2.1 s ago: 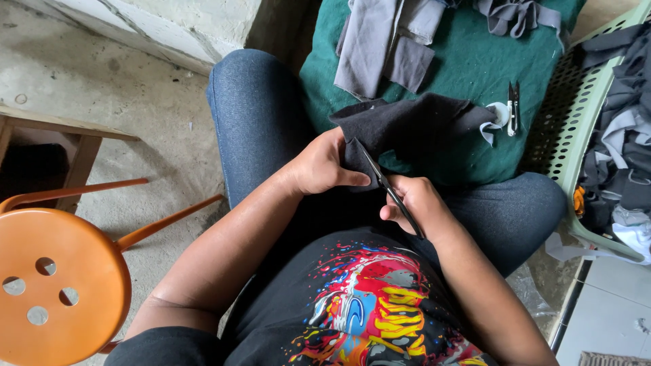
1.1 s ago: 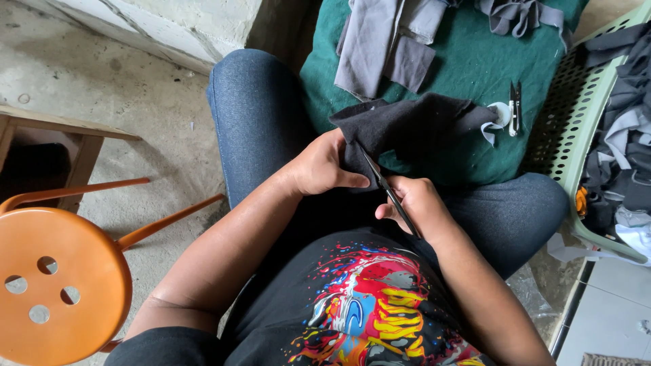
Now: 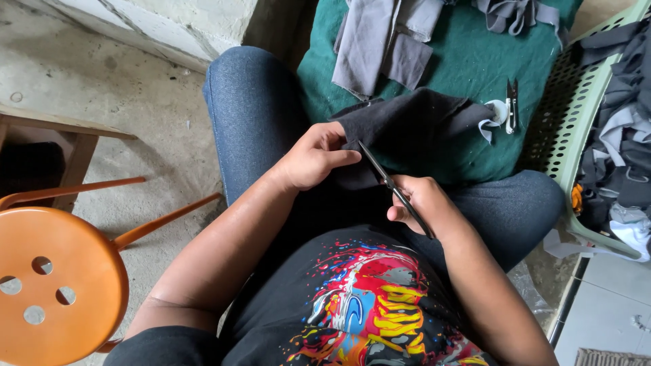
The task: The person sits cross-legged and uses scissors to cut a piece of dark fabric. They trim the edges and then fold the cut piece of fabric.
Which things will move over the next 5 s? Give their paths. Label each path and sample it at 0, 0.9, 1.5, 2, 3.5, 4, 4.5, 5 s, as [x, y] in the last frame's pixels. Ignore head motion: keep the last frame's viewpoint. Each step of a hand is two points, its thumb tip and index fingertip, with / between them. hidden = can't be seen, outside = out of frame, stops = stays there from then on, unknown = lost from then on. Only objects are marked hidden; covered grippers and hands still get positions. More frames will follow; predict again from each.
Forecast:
black-handled scissors: [393, 187] [393, 187] [393, 189] [395, 190] [391, 194] [392, 195] [392, 193] [407, 177]
dark fabric strip: [354, 176] [353, 181] [351, 182] [351, 185] [346, 191] [347, 191] [347, 183] [353, 174]
left hand: [366, 153]/[369, 145] [363, 169]/[371, 148] [364, 170]/[371, 149] [362, 174]/[371, 155] [372, 180]/[372, 173] [372, 181]/[370, 175] [354, 164]/[370, 139] [354, 155]/[367, 139]
right hand: [379, 215]/[387, 203] [380, 218]/[389, 203] [381, 216]/[378, 188] [391, 221]/[379, 187] [381, 223]/[389, 208] [379, 222]/[382, 203] [386, 237]/[378, 196] [375, 196]/[392, 159]

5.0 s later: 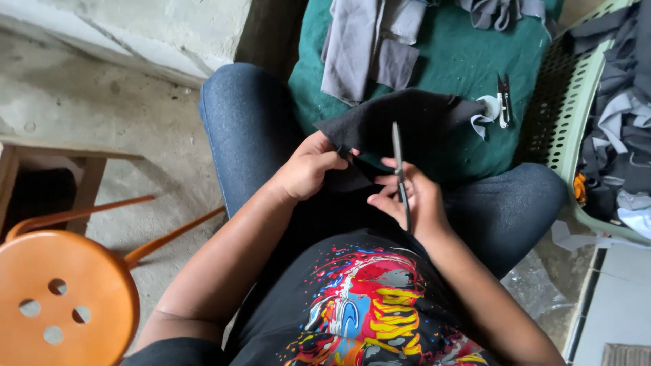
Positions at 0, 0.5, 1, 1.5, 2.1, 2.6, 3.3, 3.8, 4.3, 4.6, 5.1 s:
black-handled scissors: [401, 179] [472, 143] [542, 109] [565, 41] [455, 136] [613, 82] [635, 69] [488, 164] [478, 210] [494, 204] [524, 151]
dark fabric strip: [346, 179] [377, 197] [395, 197] [382, 172] [396, 153] [449, 124] [436, 122] [417, 142] [424, 156] [426, 163] [417, 171]
dark fabric piece: [402, 120] [415, 133] [419, 134] [459, 54] [472, 52] stops
left hand: [346, 161]/[357, 144] [383, 170]/[378, 186] [393, 182]/[403, 183] [375, 161]/[401, 137] [408, 106]/[413, 71] [398, 146]/[399, 153] [382, 125]/[401, 115] [372, 169]/[373, 123] [381, 185]/[407, 157] [383, 235]/[423, 170] [369, 182]/[381, 180]
right hand: [370, 199]/[385, 162] [412, 159]/[446, 113] [445, 132]/[469, 95] [484, 74]/[509, 45] [400, 169]/[412, 131] [484, 102]/[522, 68] [518, 82]/[559, 56] [419, 176]/[436, 162] [405, 198]/[439, 193] [428, 197]/[434, 187] [473, 152]/[493, 142]

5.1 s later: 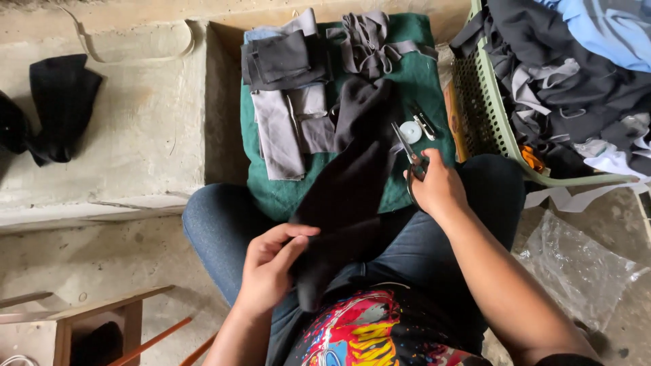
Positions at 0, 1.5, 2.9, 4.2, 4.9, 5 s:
black-handled scissors: [415, 163] [393, 168] stops
dark fabric strip: [341, 213] [380, 216] [380, 241] [355, 228] [353, 210] [348, 211]
small pale fabric scrap: [397, 146] [499, 143] hidden hidden hidden hidden
left hand: [306, 238]/[315, 232] [375, 218]/[374, 230] [370, 247]/[362, 262] [346, 216]/[348, 229] [327, 207]/[337, 213] [313, 205]/[327, 210]
right hand: [407, 172]/[423, 156] [513, 134]/[513, 140] [506, 140]/[532, 123] [370, 225]/[363, 211] [368, 178]/[375, 205] [367, 188]/[363, 189]

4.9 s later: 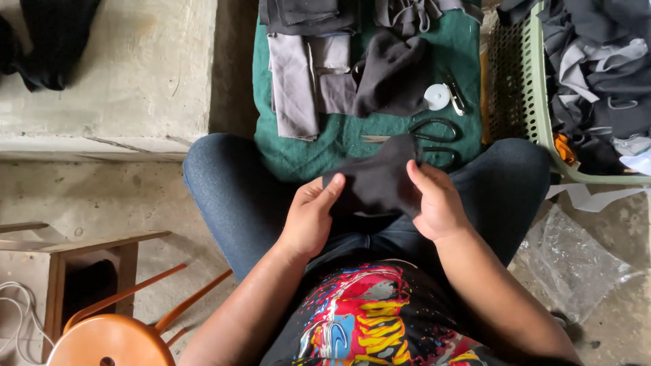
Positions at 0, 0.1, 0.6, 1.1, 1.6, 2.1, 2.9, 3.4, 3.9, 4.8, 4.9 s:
dark fabric strip: [374, 183] [367, 183] [392, 193] [376, 210] [353, 193] [334, 179] [321, 184] [341, 201] [345, 202] [349, 195] [349, 195]
left hand: [344, 175]/[354, 184] [329, 171]/[343, 178] [376, 246]/[373, 251] [333, 180]/[317, 179] [311, 156]/[323, 159] [290, 156]/[309, 154] [283, 156]/[285, 148] [339, 200]/[350, 197] [344, 199]/[353, 186] [340, 206]/[354, 184] [341, 206]/[355, 186]
right hand: [398, 149]/[402, 181] [392, 160]/[387, 161] [383, 184]/[364, 200] [427, 189]/[403, 183] [359, 218]/[365, 192] [381, 199]/[387, 176] [378, 214]/[371, 210] [346, 188]/[347, 186] [347, 194]/[348, 190] [357, 185]/[359, 183] [358, 184]/[359, 183]

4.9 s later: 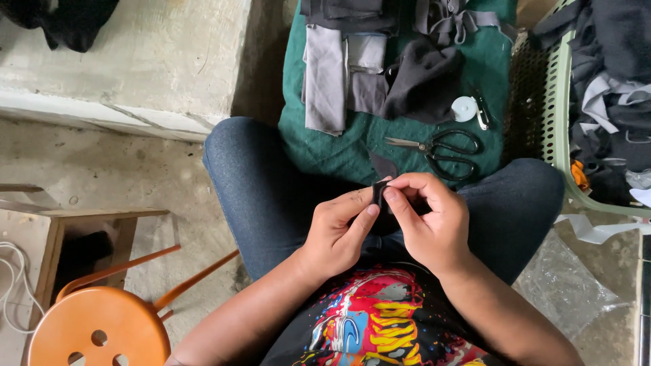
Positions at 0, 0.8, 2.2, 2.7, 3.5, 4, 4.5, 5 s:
dark fabric strip: [381, 193] [396, 196] [390, 188] [380, 192] [378, 189] [371, 186] [375, 180] [376, 180]
left hand: [374, 204]/[390, 185] [386, 212]/[399, 190] [323, 160]/[333, 170] [324, 157]/[329, 169] [335, 165]/[339, 178] [345, 180]/[340, 174] [355, 191]/[339, 169] [354, 177]/[346, 173]
right hand: [391, 184]/[391, 183] [390, 193]/[391, 186] [473, 153]/[470, 145] [434, 179]/[456, 147] [421, 175]/[436, 144] [403, 187]/[423, 160] [401, 186]/[407, 170] [402, 175]/[403, 163]

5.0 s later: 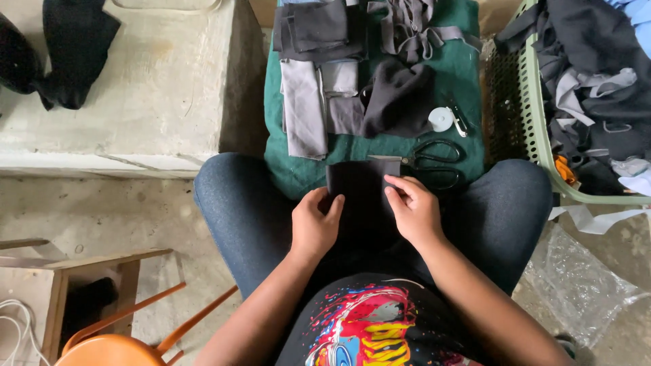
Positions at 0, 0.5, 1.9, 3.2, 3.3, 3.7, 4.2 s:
dark fabric strip: [362, 197] [364, 191] [370, 193] [371, 193] [372, 194] [368, 190] [374, 212]
left hand: [339, 197]/[332, 194] [361, 206]/[354, 180] [370, 206]/[363, 190] [375, 210]/[374, 192] [375, 210]/[374, 192] [374, 209]/[375, 189] [357, 211]/[358, 187]
right hand: [387, 189]/[386, 177] [371, 200]/[367, 192] [381, 193]/[393, 172] [387, 192]/[392, 181] [389, 189]/[395, 179] [385, 194]/[387, 178] [396, 205]/[401, 189]

